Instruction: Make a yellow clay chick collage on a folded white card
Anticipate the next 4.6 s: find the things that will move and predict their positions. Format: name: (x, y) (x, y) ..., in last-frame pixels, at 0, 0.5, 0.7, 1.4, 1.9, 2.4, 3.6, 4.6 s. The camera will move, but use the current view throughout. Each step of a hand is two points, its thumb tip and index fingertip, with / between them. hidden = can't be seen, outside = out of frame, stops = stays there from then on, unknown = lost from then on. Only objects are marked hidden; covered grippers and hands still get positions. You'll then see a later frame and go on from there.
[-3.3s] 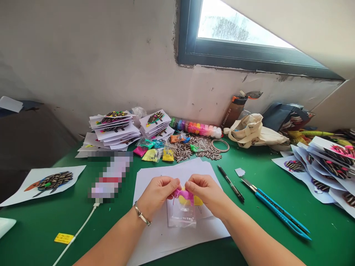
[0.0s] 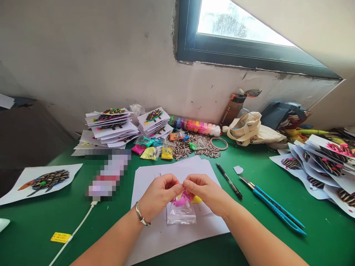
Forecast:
small clear bag of pink clay: (182, 205) (183, 205) (179, 204) (178, 198) (180, 198) (184, 206) (183, 196) (176, 183)
left hand: (187, 185)/(179, 192) (186, 183)/(179, 195) (186, 183)/(178, 192) (184, 179)/(174, 189) (185, 180)/(179, 188) (185, 180)/(176, 195) (185, 181)/(177, 192) (174, 173)/(172, 183)
right hand: (182, 182)/(187, 193) (182, 185)/(187, 193) (182, 184)/(186, 193) (181, 184)/(182, 193) (181, 181)/(187, 195) (180, 186)/(187, 196) (183, 179)/(191, 192) (187, 175)/(183, 191)

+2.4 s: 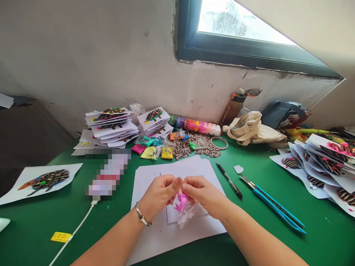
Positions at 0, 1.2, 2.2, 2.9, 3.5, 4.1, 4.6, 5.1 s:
small clear bag of pink clay: (184, 205) (184, 195) (176, 182) (180, 178) (179, 178) (183, 179) (180, 180) (179, 182)
left hand: (185, 180)/(176, 194) (186, 180)/(177, 191) (174, 172)/(172, 182) (177, 172)/(176, 175) (177, 174)/(176, 176) (184, 180)/(183, 179) (183, 180)/(182, 182) (184, 179)/(181, 185)
right hand: (181, 185)/(187, 196) (183, 178)/(191, 192) (187, 174)/(183, 190) (186, 178)/(189, 190) (186, 179)/(183, 187) (188, 176)/(192, 189) (183, 185)/(182, 187) (181, 185)/(180, 191)

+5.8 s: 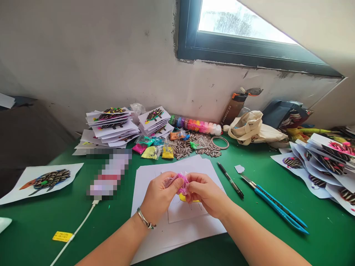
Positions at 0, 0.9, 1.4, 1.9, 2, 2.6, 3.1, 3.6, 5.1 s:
small clear bag of pink clay: (181, 183) (181, 183) (178, 178) (176, 178) (176, 178) (170, 174) (166, 171) stops
small piece of pink clay: hidden hidden (185, 177) (183, 181) (183, 183) (188, 187) (188, 178) hidden hidden
left hand: (184, 178)/(182, 184) (183, 178)/(182, 182) (180, 173)/(179, 177) (179, 172)/(179, 178) (179, 172)/(178, 179) (172, 166)/(172, 171) (166, 162)/(166, 170) stops
right hand: (187, 188)/(184, 190) (190, 188)/(183, 188) (187, 179)/(186, 178) (185, 184)/(184, 184) (185, 185)/(184, 187) (189, 186)/(189, 189) (192, 178)/(189, 173) (191, 174)/(194, 181) (182, 188)/(185, 194)

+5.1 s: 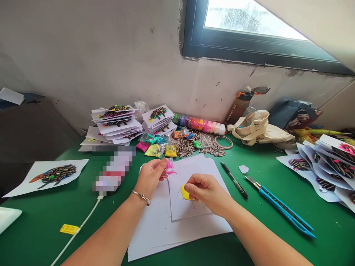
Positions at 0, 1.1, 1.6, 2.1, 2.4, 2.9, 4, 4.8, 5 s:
small clear bag of pink clay: (169, 168) (166, 164) (161, 160) stops
left hand: (169, 160)/(168, 167) (165, 155)/(161, 153) (166, 161)/(165, 152) (172, 168)/(176, 169) (173, 168)/(177, 170) (173, 170)/(176, 177) (176, 209)/(179, 194) stops
right hand: (186, 186)/(188, 192) (185, 183)/(187, 190) (186, 181)/(186, 185) (181, 195)/(177, 199) (180, 197)/(177, 204) (188, 192)/(180, 196) (185, 203)/(180, 194) (182, 203)/(178, 192) (183, 204)/(179, 191)

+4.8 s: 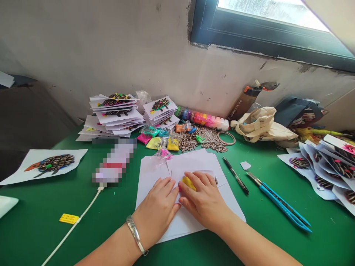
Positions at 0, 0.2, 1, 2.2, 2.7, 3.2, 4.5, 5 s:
right hand: (183, 196)/(180, 185) (185, 197)/(181, 184) (183, 204)/(178, 190) (187, 199)/(181, 189) (186, 200)/(180, 190) (183, 202)/(178, 191) (183, 206)/(177, 194) (186, 203)/(181, 192)

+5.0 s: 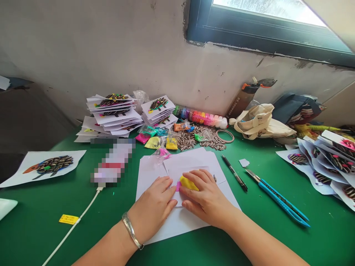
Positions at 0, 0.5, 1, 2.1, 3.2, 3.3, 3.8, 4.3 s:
right hand: (185, 201)/(180, 191) (185, 200)/(179, 191) (186, 205)/(180, 196) (186, 200)/(179, 189) (180, 203)/(177, 187) (180, 202)/(177, 185) (181, 197)/(179, 184) (183, 195)/(180, 183)

